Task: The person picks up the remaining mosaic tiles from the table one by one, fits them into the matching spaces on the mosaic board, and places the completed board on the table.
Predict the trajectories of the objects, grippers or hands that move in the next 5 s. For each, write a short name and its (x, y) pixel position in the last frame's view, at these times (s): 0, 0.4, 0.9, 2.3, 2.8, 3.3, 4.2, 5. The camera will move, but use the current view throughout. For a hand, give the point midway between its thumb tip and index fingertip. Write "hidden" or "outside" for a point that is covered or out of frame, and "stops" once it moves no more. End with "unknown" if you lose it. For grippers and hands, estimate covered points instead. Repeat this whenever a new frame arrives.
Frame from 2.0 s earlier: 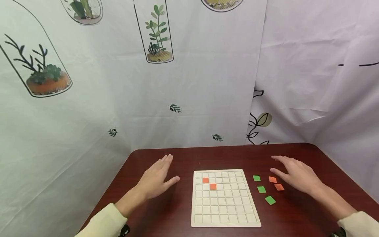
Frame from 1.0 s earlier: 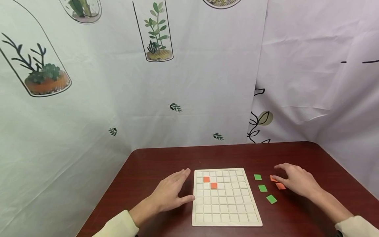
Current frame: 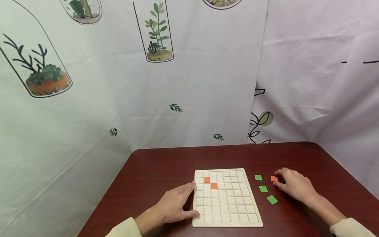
orange square mosaic tile: (275, 178) (274, 178) (274, 179) (274, 177) (271, 184) stops

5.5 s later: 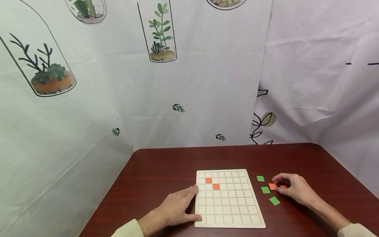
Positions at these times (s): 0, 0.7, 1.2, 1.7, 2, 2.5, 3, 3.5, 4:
orange square mosaic tile: (273, 187) (274, 187) (274, 186) (274, 186) (274, 186) (272, 181) (261, 174) (250, 173) (242, 177)
right hand: (273, 189) (273, 189) (274, 189) (274, 188) (275, 187) (273, 181) (263, 175) (252, 173) (242, 177)

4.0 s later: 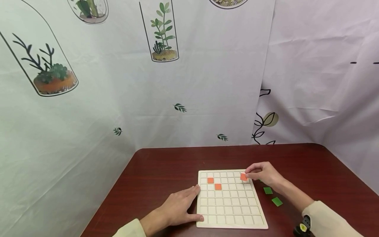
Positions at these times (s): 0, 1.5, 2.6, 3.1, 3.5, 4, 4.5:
orange square mosaic tile: (244, 177) (233, 186) stops
right hand: (244, 178) (231, 186) (231, 186) (231, 184) (232, 184) (235, 178) (245, 170)

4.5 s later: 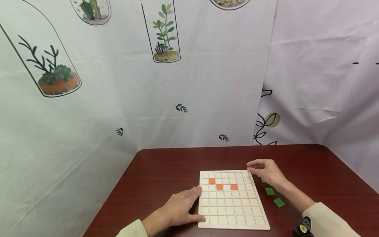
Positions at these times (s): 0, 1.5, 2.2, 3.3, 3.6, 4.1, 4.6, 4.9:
right hand: (246, 170) (284, 176) (291, 184) (292, 191) stops

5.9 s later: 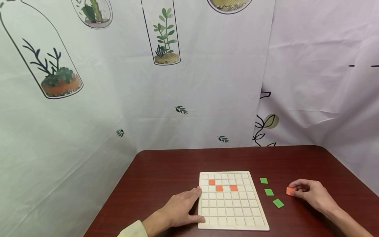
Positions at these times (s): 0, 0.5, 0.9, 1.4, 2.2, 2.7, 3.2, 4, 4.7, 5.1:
orange square mosaic tile: (291, 192) (290, 188) (286, 181) (277, 176) (263, 170) (257, 169) (248, 170) (242, 177) (240, 181) (240, 181)
right hand: (290, 192) (290, 189) (287, 181) (279, 176) (264, 170) (257, 168) (249, 170) (241, 176) (240, 180) (240, 181)

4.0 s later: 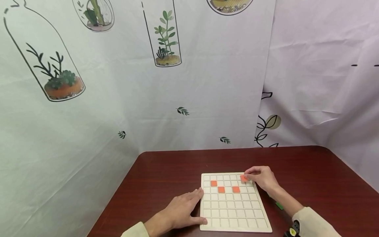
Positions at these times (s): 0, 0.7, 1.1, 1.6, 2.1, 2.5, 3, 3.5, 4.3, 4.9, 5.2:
right hand: (243, 178) (242, 181) (242, 182) (241, 183) (242, 183) (242, 182) (245, 176) (251, 171) (267, 170) (269, 174) (269, 176)

